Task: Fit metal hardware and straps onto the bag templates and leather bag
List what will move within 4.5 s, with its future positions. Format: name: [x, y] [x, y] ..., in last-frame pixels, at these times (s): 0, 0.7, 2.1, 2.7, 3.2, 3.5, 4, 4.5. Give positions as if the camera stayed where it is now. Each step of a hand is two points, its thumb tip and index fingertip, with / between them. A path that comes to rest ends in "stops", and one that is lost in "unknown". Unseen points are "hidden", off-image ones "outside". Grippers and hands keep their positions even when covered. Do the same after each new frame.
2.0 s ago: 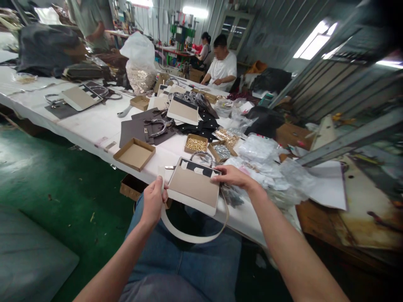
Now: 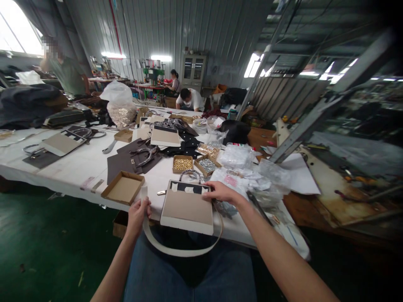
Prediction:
brown handbag panel with beige backing and handle: [188, 207] [186, 205] [255, 178] [184, 157] [124, 139] [91, 130] [85, 144] [85, 144]
beige tape roll with loose tail: [183, 253] [176, 260] [186, 193] [185, 193] [184, 193] [183, 192] [181, 192] [186, 190]
left hand: [149, 198]/[150, 205] [148, 206]/[152, 213] [163, 209]/[164, 217] [164, 210]/[166, 220] unknown
right hand: [204, 196]/[200, 188] [191, 226]/[183, 203] [269, 182]/[264, 179] unknown

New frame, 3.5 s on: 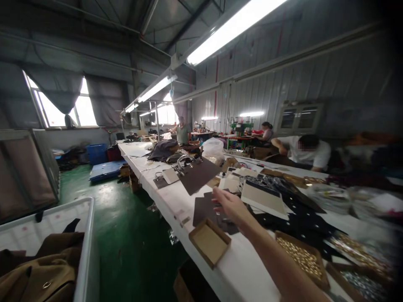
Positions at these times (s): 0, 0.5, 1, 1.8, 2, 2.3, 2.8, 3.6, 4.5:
brown handbag panel with beige backing and handle: [198, 174] [184, 181] stops
beige tape roll with loose tail: outside outside outside outside outside outside outside [286, 297] [285, 300]
right hand: [216, 189]/[212, 191] outside outside outside outside outside outside outside outside

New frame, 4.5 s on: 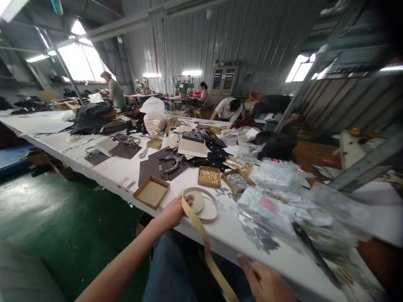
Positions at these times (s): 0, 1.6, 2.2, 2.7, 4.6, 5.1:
beige tape roll with loose tail: [196, 203] [190, 206] [201, 205] [206, 204] [200, 191] [200, 191]
left hand: [186, 212]/[197, 206] [170, 192]/[174, 188] [186, 224]/[188, 220] [196, 203]/[199, 197] unknown
right hand: [239, 261]/[250, 285] [191, 203]/[192, 205] [205, 200]/[198, 190] [208, 197]/[198, 189] [192, 155]/[190, 143] [201, 136]/[200, 135]

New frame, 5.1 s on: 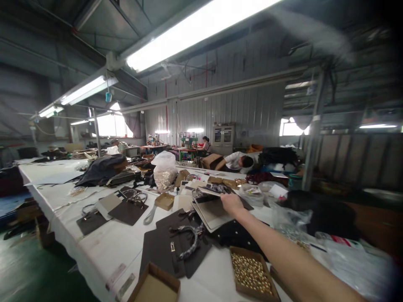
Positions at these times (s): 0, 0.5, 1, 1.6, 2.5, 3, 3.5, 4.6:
brown handbag panel with beige backing and handle: [215, 211] [303, 222] outside outside outside outside outside outside
right hand: [226, 202]/[224, 199] [329, 243]/[325, 253] outside outside outside outside outside unknown

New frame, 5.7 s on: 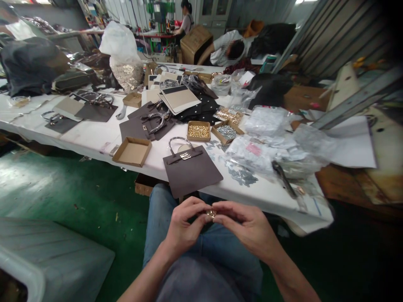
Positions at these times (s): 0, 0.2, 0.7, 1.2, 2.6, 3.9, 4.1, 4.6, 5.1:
small gold metal clasp: [211, 215] [212, 216] [213, 220] [218, 221] [222, 217] [220, 211] [214, 209] [207, 207] [199, 204]
left hand: [211, 215]/[215, 211] [211, 216]/[216, 213] [214, 220]/[220, 222] [219, 220]/[225, 224] [224, 220]/[227, 217] [220, 214]/[220, 212] [215, 212]/[216, 210] unknown
right hand: [216, 216]/[211, 210] [223, 218]/[211, 213] [225, 224]/[213, 219] [225, 219]/[222, 225] [232, 223]/[226, 221] [220, 217]/[220, 210] [216, 217]/[214, 209] unknown

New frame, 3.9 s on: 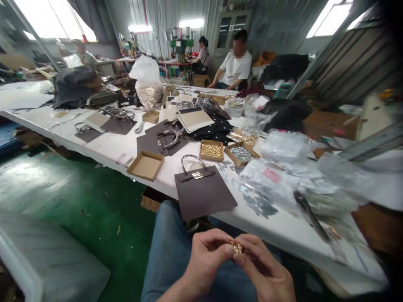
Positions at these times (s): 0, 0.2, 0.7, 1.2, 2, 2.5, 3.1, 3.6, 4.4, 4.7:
brown handbag panel with beige backing and handle: [204, 191] [204, 191] [204, 191] [204, 191] [204, 191] [204, 191] [204, 191] [197, 194] [190, 196] [194, 197]
small gold metal clasp: [236, 247] [229, 244] [221, 239] [213, 235] [218, 230] [213, 229] [211, 228] hidden hidden hidden

